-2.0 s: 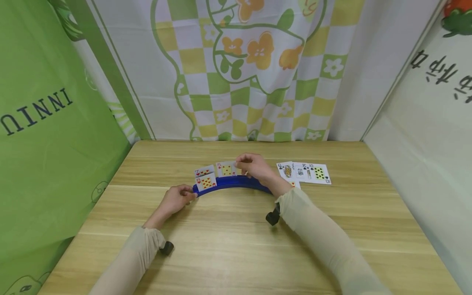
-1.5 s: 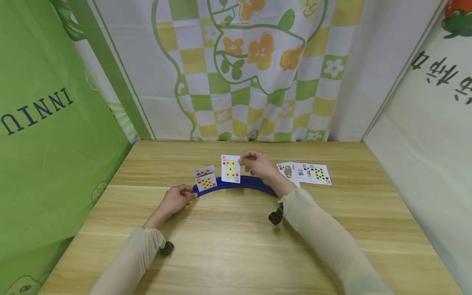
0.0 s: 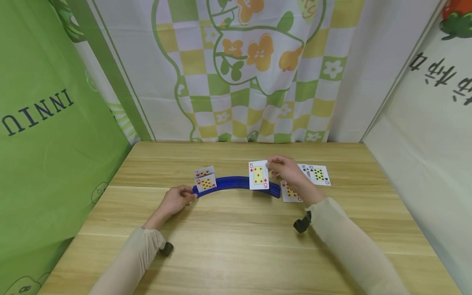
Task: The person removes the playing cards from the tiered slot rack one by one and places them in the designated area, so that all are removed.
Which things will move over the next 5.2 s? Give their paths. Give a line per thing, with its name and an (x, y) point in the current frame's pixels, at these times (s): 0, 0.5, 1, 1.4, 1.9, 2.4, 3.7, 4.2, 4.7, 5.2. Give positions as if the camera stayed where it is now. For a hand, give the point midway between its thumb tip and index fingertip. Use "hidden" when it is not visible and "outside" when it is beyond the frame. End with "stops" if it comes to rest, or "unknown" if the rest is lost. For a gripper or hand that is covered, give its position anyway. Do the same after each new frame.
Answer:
five of diamonds playing card: (259, 175) (270, 177) (281, 178) (287, 179) (294, 180) (300, 185) (300, 191) stops
right hand: (270, 164) (281, 165) (292, 166) (298, 168) (305, 169) (309, 174) (308, 176) (298, 173) (290, 172) (277, 172)

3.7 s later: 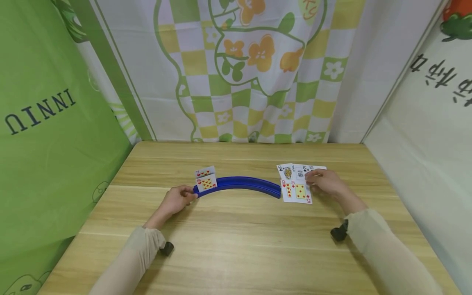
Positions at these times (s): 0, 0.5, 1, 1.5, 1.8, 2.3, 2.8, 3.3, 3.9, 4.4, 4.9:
right hand: (308, 177) (299, 174) (290, 172) (278, 172) (269, 173) (257, 172) (249, 175) (241, 176) (232, 177) (224, 177) (220, 177)

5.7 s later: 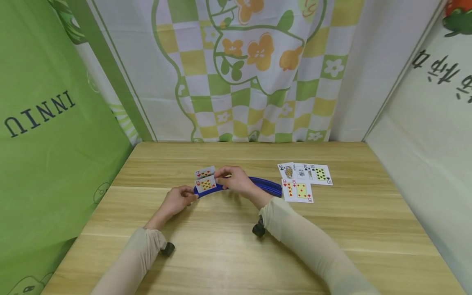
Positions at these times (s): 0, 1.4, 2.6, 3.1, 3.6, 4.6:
ten of hearts playing card: (206, 184) (215, 187) (240, 183) (255, 181) (266, 180) (293, 182)
right hand: (219, 178) (222, 174) (249, 169) (262, 167) (274, 166) (302, 169)

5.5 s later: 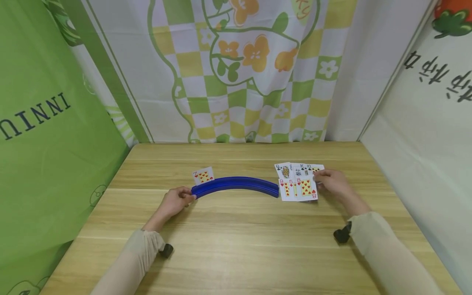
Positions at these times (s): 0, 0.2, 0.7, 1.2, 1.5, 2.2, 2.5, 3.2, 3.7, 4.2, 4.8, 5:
right hand: (316, 177) (319, 178) (318, 176) (308, 173) (299, 172) (279, 173) (270, 172) (254, 169) (241, 169) (232, 169) (223, 169) (221, 169)

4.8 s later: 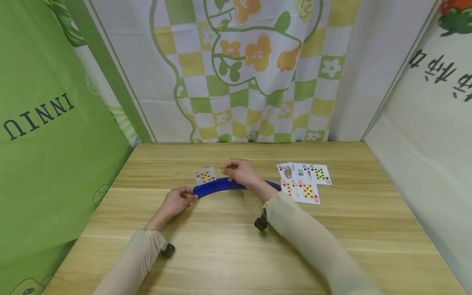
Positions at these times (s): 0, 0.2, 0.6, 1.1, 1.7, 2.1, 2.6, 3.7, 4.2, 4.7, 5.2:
seven of hearts playing card: (206, 176) (206, 176) (206, 176) (206, 176) (213, 172) (224, 175) (239, 176) (268, 176) (280, 176) (294, 177) (306, 179)
right hand: (225, 169) (223, 169) (217, 168) (216, 169) (224, 163) (234, 163) (248, 163) (278, 164) (290, 163) (305, 165) (316, 168)

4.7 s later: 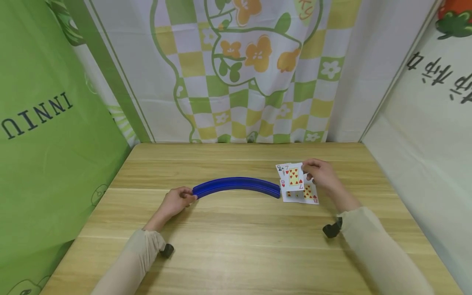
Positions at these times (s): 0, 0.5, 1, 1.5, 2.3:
seven of hearts playing card: (294, 177) (305, 180) (314, 185) (319, 189) (322, 192)
right hand: (305, 165) (315, 169) (324, 174) (329, 179) unknown

